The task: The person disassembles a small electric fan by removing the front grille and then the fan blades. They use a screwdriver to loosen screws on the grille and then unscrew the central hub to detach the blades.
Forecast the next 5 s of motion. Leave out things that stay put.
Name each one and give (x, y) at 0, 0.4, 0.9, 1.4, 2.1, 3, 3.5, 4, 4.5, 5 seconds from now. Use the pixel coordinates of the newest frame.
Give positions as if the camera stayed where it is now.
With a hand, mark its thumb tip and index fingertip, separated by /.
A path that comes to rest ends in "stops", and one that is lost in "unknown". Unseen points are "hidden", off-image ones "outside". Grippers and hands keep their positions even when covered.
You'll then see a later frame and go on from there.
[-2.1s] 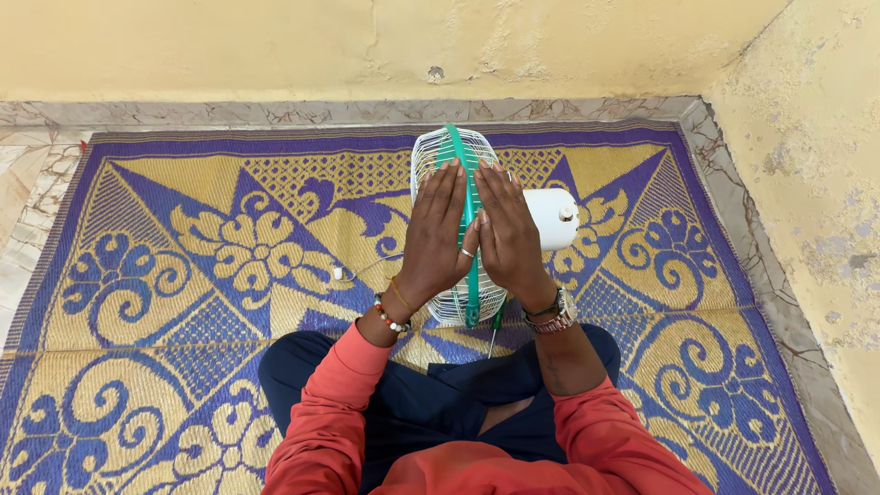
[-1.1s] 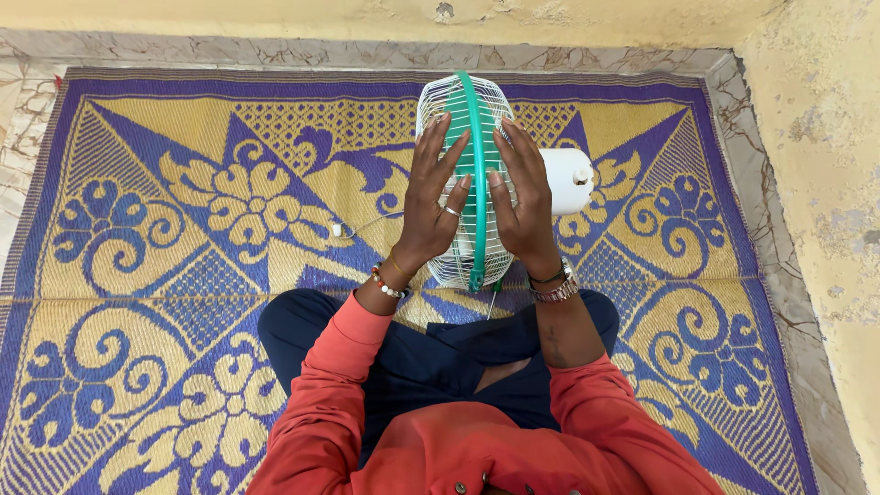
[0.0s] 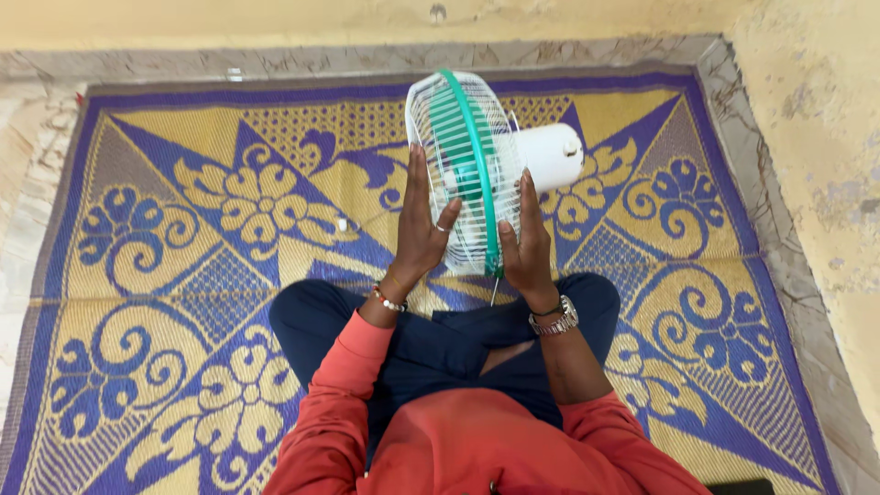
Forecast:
white and teal table fan: (476, 168) (479, 171) (503, 210) (503, 226) (488, 229) (489, 236) (485, 231) stops
green-handled screwdriver: (495, 285) (495, 285) (495, 285) (519, 320) (542, 288) (501, 198) (489, 190) (494, 200) (485, 191) (486, 196)
left hand: (459, 202)/(419, 152) (498, 285)/(438, 227) (495, 300)/(445, 234) (502, 300)/(448, 236) (499, 287)/(441, 232) (500, 301)/(452, 232) stops
right hand: (504, 223)/(528, 181) (511, 265)/(533, 231) (531, 284)/(540, 265) (511, 304)/(517, 292) (543, 295)/(549, 288) (510, 236)/(558, 181) (510, 224)/(526, 184) (516, 203)/(519, 206) (515, 202)/(509, 203) (504, 201)/(520, 200)

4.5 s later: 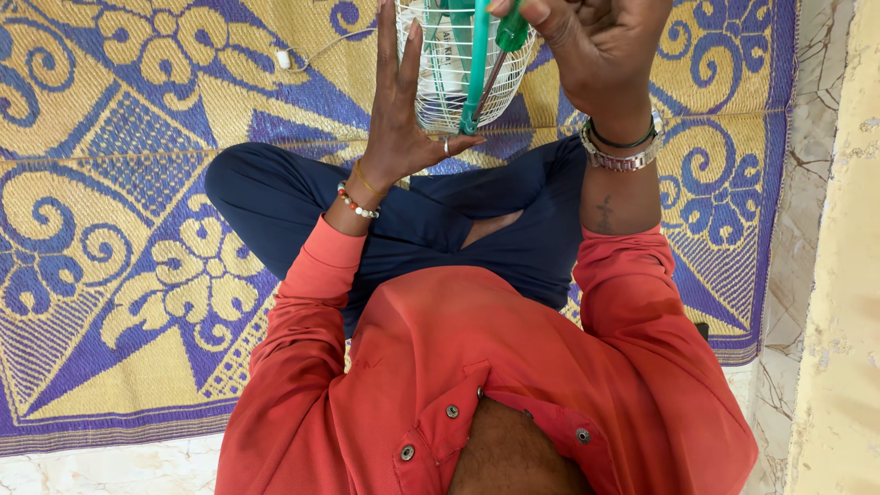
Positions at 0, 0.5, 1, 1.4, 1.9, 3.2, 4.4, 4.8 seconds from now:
white and teal table fan: (470, 36) (471, 33) (473, 30) (473, 28) (478, 23) (480, 19) stops
green-handled screwdriver: (507, 43) (505, 41) (504, 40) (511, 44) hidden (512, 44) (525, 48) (519, 45)
right hand: (541, 11)/(527, 7) outside (506, 2)/outside (545, 9)/outside unknown

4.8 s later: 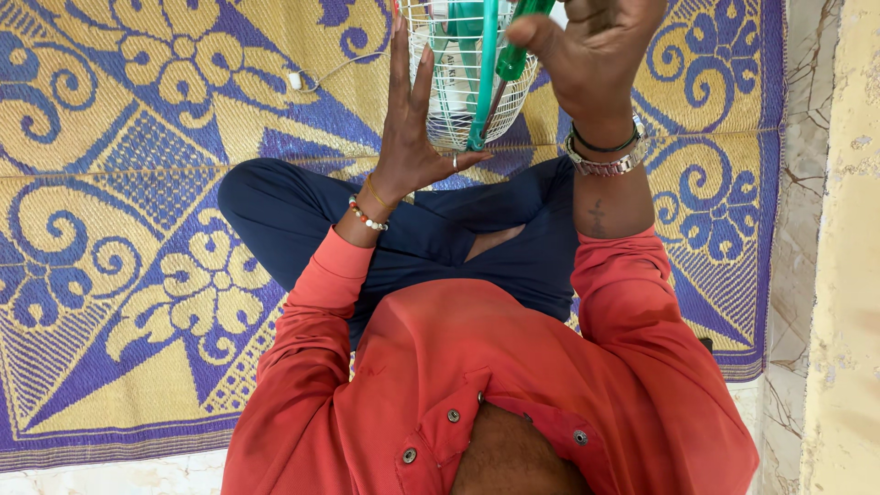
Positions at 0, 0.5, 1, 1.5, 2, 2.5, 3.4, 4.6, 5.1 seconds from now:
white and teal table fan: (478, 44) (478, 44) (479, 33) (479, 28) (480, 24) (481, 26) (479, 23) (481, 17) outside
green-handled screwdriver: (512, 63) (504, 65) (504, 59) (506, 54) (503, 57) (509, 57) (512, 56) (515, 60) (561, 66)
right hand: (529, 24)/outside (527, 30)/outside (535, 22)/outside (540, 9)/outside (533, 19)/outside (543, 18)/outside (538, 17)/outside (540, 28)/outside (609, 19)/outside

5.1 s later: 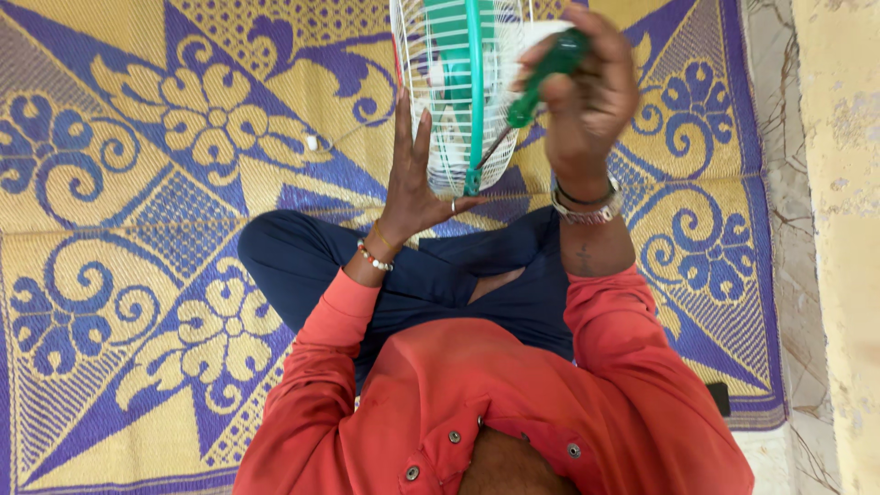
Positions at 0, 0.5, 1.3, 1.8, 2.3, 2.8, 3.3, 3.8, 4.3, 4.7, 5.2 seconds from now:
white and teal table fan: (470, 71) (488, 67) (483, 75) (485, 81) (480, 78) (467, 69) (425, 67) (381, 74) (440, 94) (446, 94) (441, 86)
green-handled screwdriver: (521, 113) (695, 107) (523, 176) (474, 195) stops
left hand: (488, 203)/(426, 114) (454, 193)/(406, 108) (387, 87)/(431, 93) (385, 82)/(426, 82) (382, 82)/(422, 82) (385, 80)/(423, 74) (311, 65)/(347, 53) (272, 55)/(277, 70) (386, 66)/(342, 66) (399, 67)/(352, 64) (371, 73)/(348, 66)
right hand: (563, 84)/(591, 14) (755, 86)/(783, 37) (479, 147)/(467, 138) (520, 150)/(508, 144) (584, 55)/(585, 25) (513, 6)/outside (513, 3)/(494, 10) (525, 28)/(491, 28) (561, 93)/(524, 84) (547, 99)/(513, 91) (548, 97)/(517, 86)

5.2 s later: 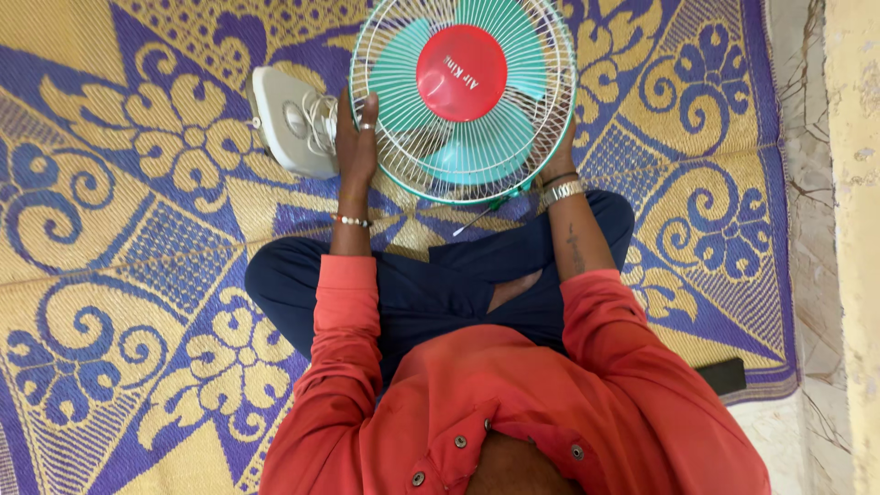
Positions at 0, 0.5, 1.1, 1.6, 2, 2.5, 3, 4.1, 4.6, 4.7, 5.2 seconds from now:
white and teal table fan: (445, 96) (432, 100) (438, 93) (439, 134) (441, 147) (446, 154) (443, 153) (433, 131) (424, 98) (425, 93) (419, 90)
left hand: (374, 98)/(346, 86) (370, 126)/(333, 111) (402, 150)/(355, 137) (414, 174)/(400, 171) (412, 172)/(413, 169) (416, 173)/(420, 191) (414, 177)/(409, 193) (372, 175)/(372, 172) (334, 105)/(337, 135) (334, 95)/(335, 128) (342, 84)/(323, 119)
right hand: (559, 95)/(525, 85) (564, 119)/(541, 108) (568, 125)/(570, 96) (538, 153)/(543, 139) (521, 173)/(513, 180) (513, 173)/(510, 191) (510, 177)/(507, 193) (538, 141)/(540, 131) (537, 143)/(538, 135) (537, 143)/(539, 134) (546, 79)/(537, 99)

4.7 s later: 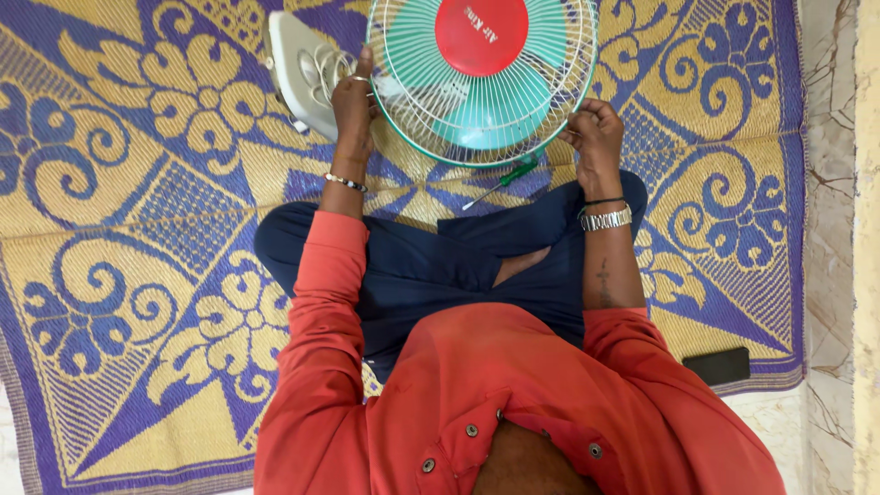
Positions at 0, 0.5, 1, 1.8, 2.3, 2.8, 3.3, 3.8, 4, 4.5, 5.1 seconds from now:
white and teal table fan: (462, 55) (458, 51) (459, 55) (450, 99) (483, 138) (486, 141) (491, 138) stops
green-handled screwdriver: (500, 184) (500, 184) (500, 184) (504, 181) (543, 150) (641, 124) (618, 129) (618, 128) (618, 128) (626, 127) (619, 126)
left hand: (366, 55)/(365, 90) (377, 42)/(355, 80) (378, 44)/(361, 80) (452, 189)/(464, 185) (521, 171)/(526, 170) (522, 171)/(528, 171) (529, 171)/(534, 174) stops
right hand: (574, 113)/(576, 103) (593, 44)/(579, 65) (587, 41)/(585, 58) (515, 159)/(532, 149) (558, 131)/(568, 125) (692, 100)/(699, 84) (669, 103)/(674, 88) (667, 102)/(671, 89) (664, 103)/(669, 89) (677, 100)/(682, 86) (670, 90)/(671, 84)

